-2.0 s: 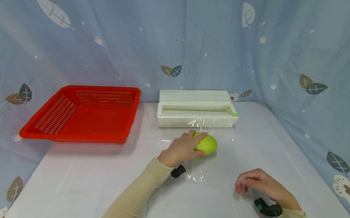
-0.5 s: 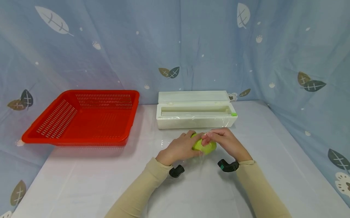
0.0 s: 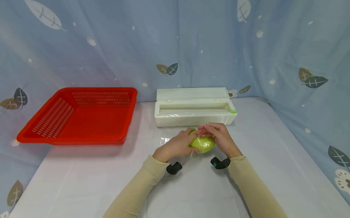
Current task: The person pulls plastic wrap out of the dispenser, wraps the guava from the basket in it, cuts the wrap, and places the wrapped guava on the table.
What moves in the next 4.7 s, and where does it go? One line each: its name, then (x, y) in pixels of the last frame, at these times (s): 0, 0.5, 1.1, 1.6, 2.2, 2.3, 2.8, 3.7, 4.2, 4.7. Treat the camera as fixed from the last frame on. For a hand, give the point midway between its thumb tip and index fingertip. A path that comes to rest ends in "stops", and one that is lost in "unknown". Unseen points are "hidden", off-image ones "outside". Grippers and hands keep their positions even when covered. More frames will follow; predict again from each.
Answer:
left hand: (201, 144) (199, 143) (199, 139) (196, 135) (193, 138) (191, 138) (189, 146) (176, 149) (173, 149) (177, 145)
right hand: (201, 128) (200, 125) (199, 126) (190, 133) (188, 135) (188, 134) (189, 134) (190, 132) stops

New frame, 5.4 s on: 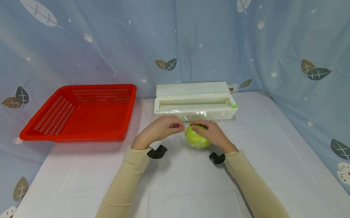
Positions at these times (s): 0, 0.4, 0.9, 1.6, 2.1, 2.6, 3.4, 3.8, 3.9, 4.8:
left hand: (182, 132) (185, 126) (189, 124) (189, 119) (191, 124) (189, 127) (198, 137) stops
right hand: (190, 127) (190, 127) (190, 127) (190, 126) (190, 125) (191, 126) (197, 119) (199, 119) (200, 119) (191, 144)

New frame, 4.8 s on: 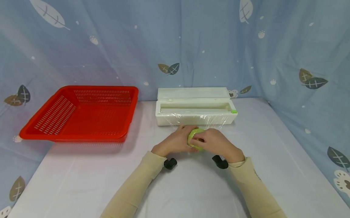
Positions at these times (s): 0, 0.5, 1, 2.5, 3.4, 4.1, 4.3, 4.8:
right hand: (192, 147) (192, 149) (197, 145) (205, 141) (199, 137) (201, 134) stops

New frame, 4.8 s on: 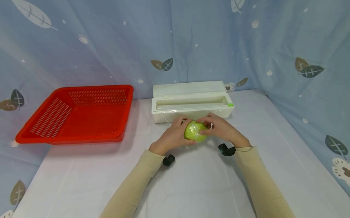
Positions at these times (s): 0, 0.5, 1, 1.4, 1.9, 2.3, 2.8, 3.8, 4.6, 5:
small green slide cutter: (230, 105) (230, 105) (230, 105) (230, 105) (230, 105) (230, 104) (230, 105) (225, 105) (223, 106) (221, 105)
right hand: (198, 128) (199, 126) (200, 125) (208, 116) (233, 102) (231, 103) (229, 104) (227, 104) (225, 105) (224, 107)

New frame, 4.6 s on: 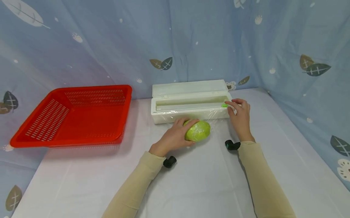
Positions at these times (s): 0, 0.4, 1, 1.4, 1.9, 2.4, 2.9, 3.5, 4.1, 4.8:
small green slide cutter: (224, 106) (222, 106) (221, 106) (220, 106) (219, 106) (219, 106) (217, 106) stops
right hand: (227, 105) (226, 107) (224, 108) (222, 108) (222, 108) (221, 108) (220, 108) (218, 108) stops

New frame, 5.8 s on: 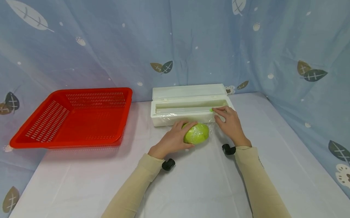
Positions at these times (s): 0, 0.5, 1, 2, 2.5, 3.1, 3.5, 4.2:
small green slide cutter: (212, 110) (210, 110) (210, 110) (208, 110) (206, 111) (205, 111) stops
right hand: (214, 112) (212, 113) (212, 112) (210, 114) (209, 114) (207, 114) stops

